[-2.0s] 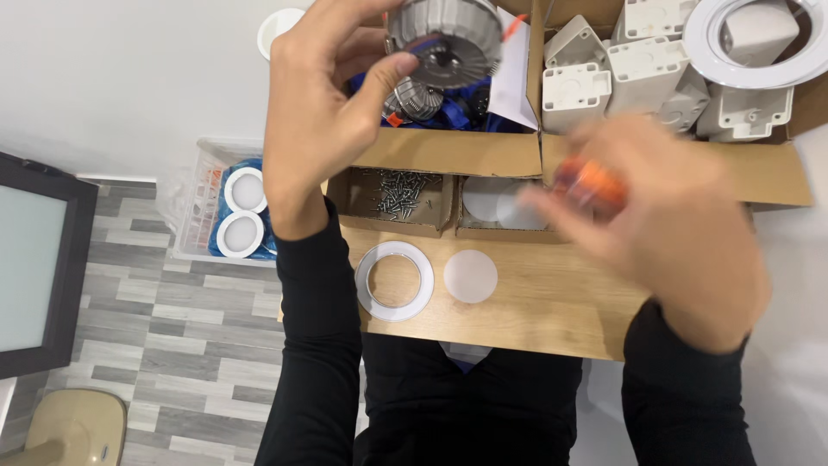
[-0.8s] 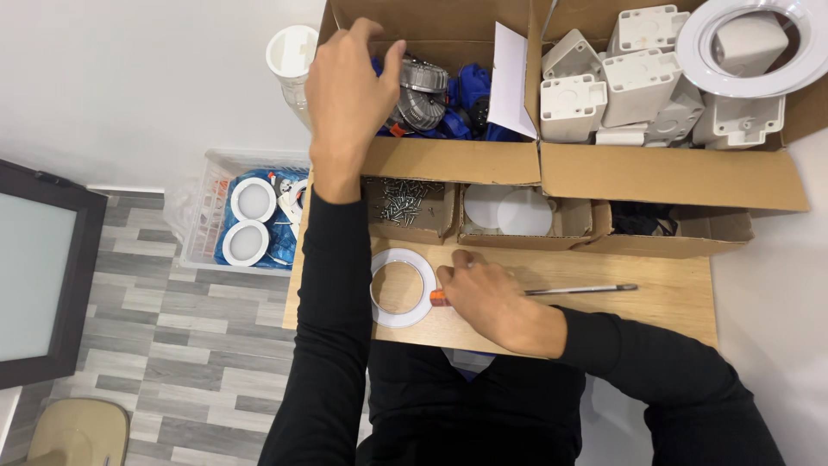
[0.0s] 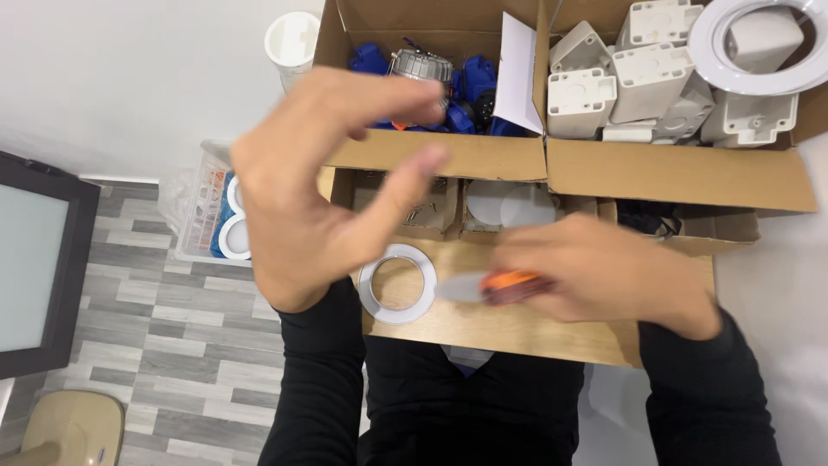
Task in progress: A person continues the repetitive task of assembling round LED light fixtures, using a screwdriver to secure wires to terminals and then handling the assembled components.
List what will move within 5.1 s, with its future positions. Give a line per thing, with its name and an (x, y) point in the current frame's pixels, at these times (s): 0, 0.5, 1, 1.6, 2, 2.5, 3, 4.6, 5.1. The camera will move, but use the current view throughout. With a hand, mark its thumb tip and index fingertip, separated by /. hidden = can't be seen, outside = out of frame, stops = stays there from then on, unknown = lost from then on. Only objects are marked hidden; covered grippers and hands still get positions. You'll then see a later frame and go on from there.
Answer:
orange-handled screwdriver: (517, 285) (685, 194) (699, 204) (763, 204) outside outside outside outside (737, 162)
frosted white diffuser disc: (466, 287) (589, 191) (605, 195) (590, 208) (515, 216) (499, 211) stops
small white trim ring: (397, 282) (397, 282) (397, 282) (397, 282) (397, 282) (401, 282) (385, 294) (642, 43) (644, 67)
left hand: (440, 133)/(433, 97) (569, 207)/(604, 146) (573, 201)/(585, 181) (543, 204)/(591, 192) (492, 221)/(515, 220) (460, 309)/(416, 301) (402, 319)/(408, 297) (579, 16)/(581, 1) (452, 19)/(438, 37)
right hand: (505, 296)/(497, 286) (606, 213)/(623, 181) (616, 209)/(637, 177) (664, 217)/(706, 169) (745, 228)/(796, 179) (786, 182)/(812, 147) outside outside (804, 186)/(726, 145)

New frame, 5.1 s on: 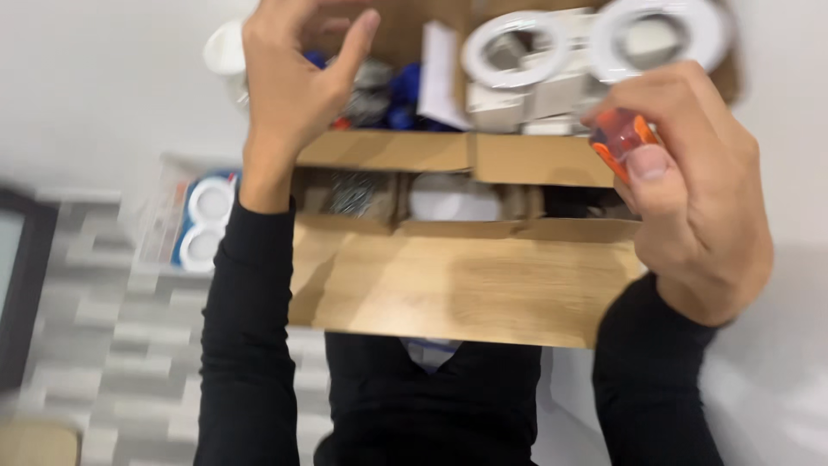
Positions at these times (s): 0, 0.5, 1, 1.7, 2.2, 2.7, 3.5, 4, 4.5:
orange-handled screwdriver: (624, 140) (437, 303) (433, 294) (430, 307) (411, 294) (406, 284) stops
wide white trim ring: (201, 250) (201, 250) (205, 244) (210, 241) (138, 228) outside (409, 437) (426, 402) (439, 378)
larger frosted diffuser disc: (201, 250) (201, 250) (205, 241) (213, 239) (136, 229) (211, 286) (407, 434) (426, 400) (437, 378)
left hand: (367, 14)/(357, 31) (154, 153)/(152, 153) (227, 232)/(195, 223) (236, 258)/(203, 219) (179, 247)/(132, 201) outside outside outside/(466, 430) outside/(473, 417)
right hand: (637, 143)/(595, 118) (343, 327)/(334, 309) (340, 300)/(333, 282) (340, 305)/(344, 279) (337, 331)/(324, 287) (264, 417)/(243, 369) (457, 374)/(396, 352) (479, 352)/(426, 328) (516, 337)/(475, 317)

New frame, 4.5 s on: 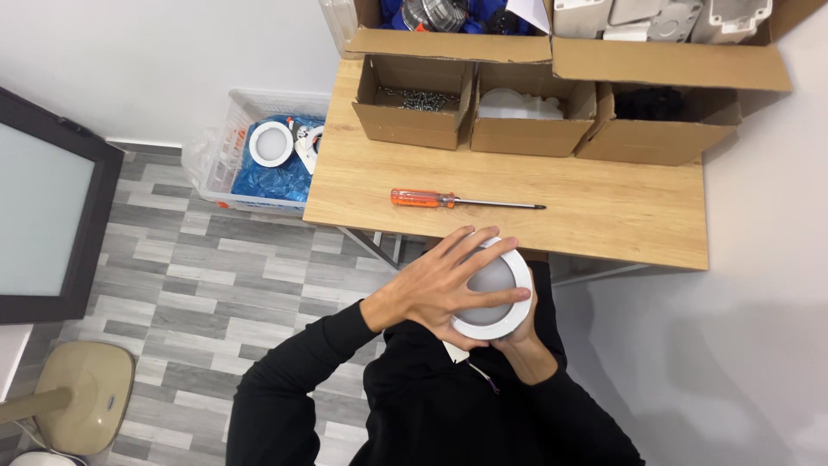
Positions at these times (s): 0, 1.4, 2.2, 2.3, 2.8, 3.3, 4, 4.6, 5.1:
orange-handled screwdriver: (463, 201) (463, 201) (463, 201) (463, 201) (463, 201) (463, 201) (463, 201) (455, 202) (630, 200)
grey lamp housing with LED board: hidden (494, 286) (482, 294) (500, 288) (520, 282) (507, 266) (459, 261) (441, 254) (484, 244)
wide white trim ring: (488, 289) (464, 285) (420, 312) (410, 303) (325, 215) (343, 201) stops
larger frosted diffuser disc: (486, 289) (461, 285) (424, 312) (412, 303) (326, 213) (342, 200) stops
left hand: (492, 349)/(531, 296) (494, 343)/(470, 264) (393, 346)/(389, 270) (366, 316)/(382, 265) (268, 215)/(293, 194) (375, 235)/(299, 177) (476, 305)/(420, 211) (462, 288)/(402, 216) (503, 284)/(454, 203)
right hand: (558, 272)/(518, 254) (513, 260)/(479, 238) (504, 271)/(475, 249) (534, 263)/(490, 243) (564, 252)/(504, 240) (544, 235)/(484, 232) (493, 229)/(460, 232) (431, 206)/(427, 187) (618, 197)/(644, 178)

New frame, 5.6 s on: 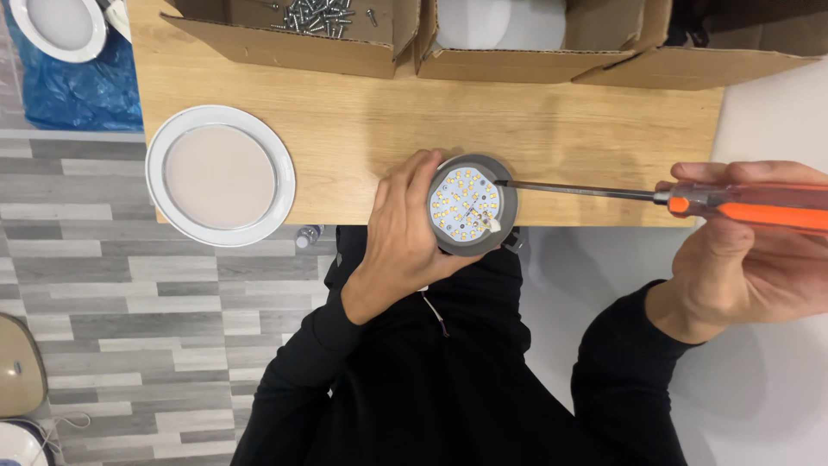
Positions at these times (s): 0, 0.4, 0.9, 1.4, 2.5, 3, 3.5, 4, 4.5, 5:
orange-handled screwdriver: (692, 201) (669, 180) (660, 185) (630, 173) (677, 173) (673, 190) (672, 219) (651, 236) (649, 227) (647, 222)
right hand: (732, 214)/(744, 185) (700, 189)/(742, 163) (672, 189)/(724, 167) (610, 197)/(587, 158) (687, 173)/(713, 170) (686, 191)/(737, 162) (657, 237)/(690, 201) (597, 259)/(655, 244) (619, 251)/(620, 198) (651, 247)/(664, 197)

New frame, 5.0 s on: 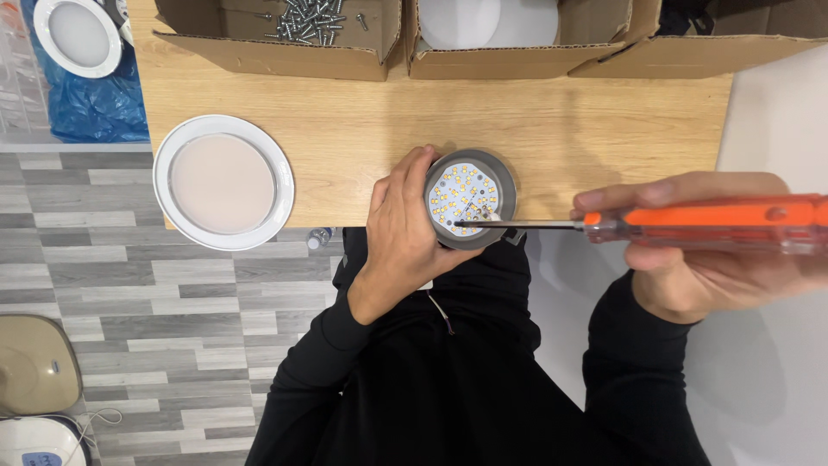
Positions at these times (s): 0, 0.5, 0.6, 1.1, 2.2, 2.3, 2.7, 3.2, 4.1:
orange-handled screwdriver: (634, 224) (611, 222) (605, 232) (565, 267) (619, 178) (612, 179) (607, 178) (584, 196) (566, 212)
right hand: (639, 249)/(653, 198) (616, 244)/(596, 204) (613, 260)/(579, 215) (674, 289)/(564, 255) (617, 178)/(713, 149) (618, 174)/(803, 179) (609, 169)/(808, 174) (635, 201)/(555, 149) (493, 217)/(629, 155)

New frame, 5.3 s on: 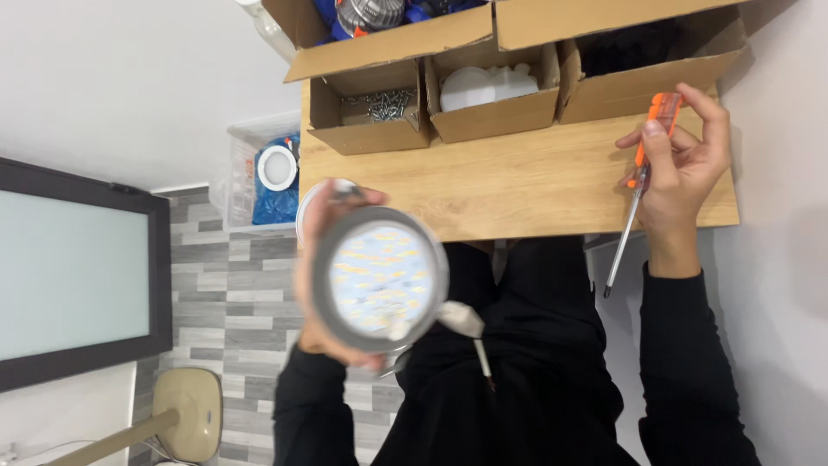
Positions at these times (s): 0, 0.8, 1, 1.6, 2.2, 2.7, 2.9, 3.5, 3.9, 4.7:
orange-handled screwdriver: (642, 181) (631, 181) (628, 185) (625, 183) (603, 181) (583, 164) (585, 165) (579, 165) stops
grey lamp housing with LED board: (380, 278) hidden hidden outside outside stops
wide white trim ring: (310, 211) (310, 211) (310, 211) (310, 211) (310, 211) (330, 215) (338, 215) (494, 213) (523, 229) (535, 231)
larger frosted diffuser disc: (331, 219) (331, 219) (331, 219) (331, 219) (331, 219) (336, 216) (343, 214) (487, 218) (482, 185) (494, 85)
right hand: (650, 118)/(677, 90) (626, 129)/(651, 95) (619, 135)/(645, 98) (612, 136)/(636, 103) (576, 153)/(583, 121) (540, 157)/(525, 140) (540, 163)/(531, 139) (543, 208)/(509, 186) (590, 220)/(528, 214) (605, 218)/(541, 220)

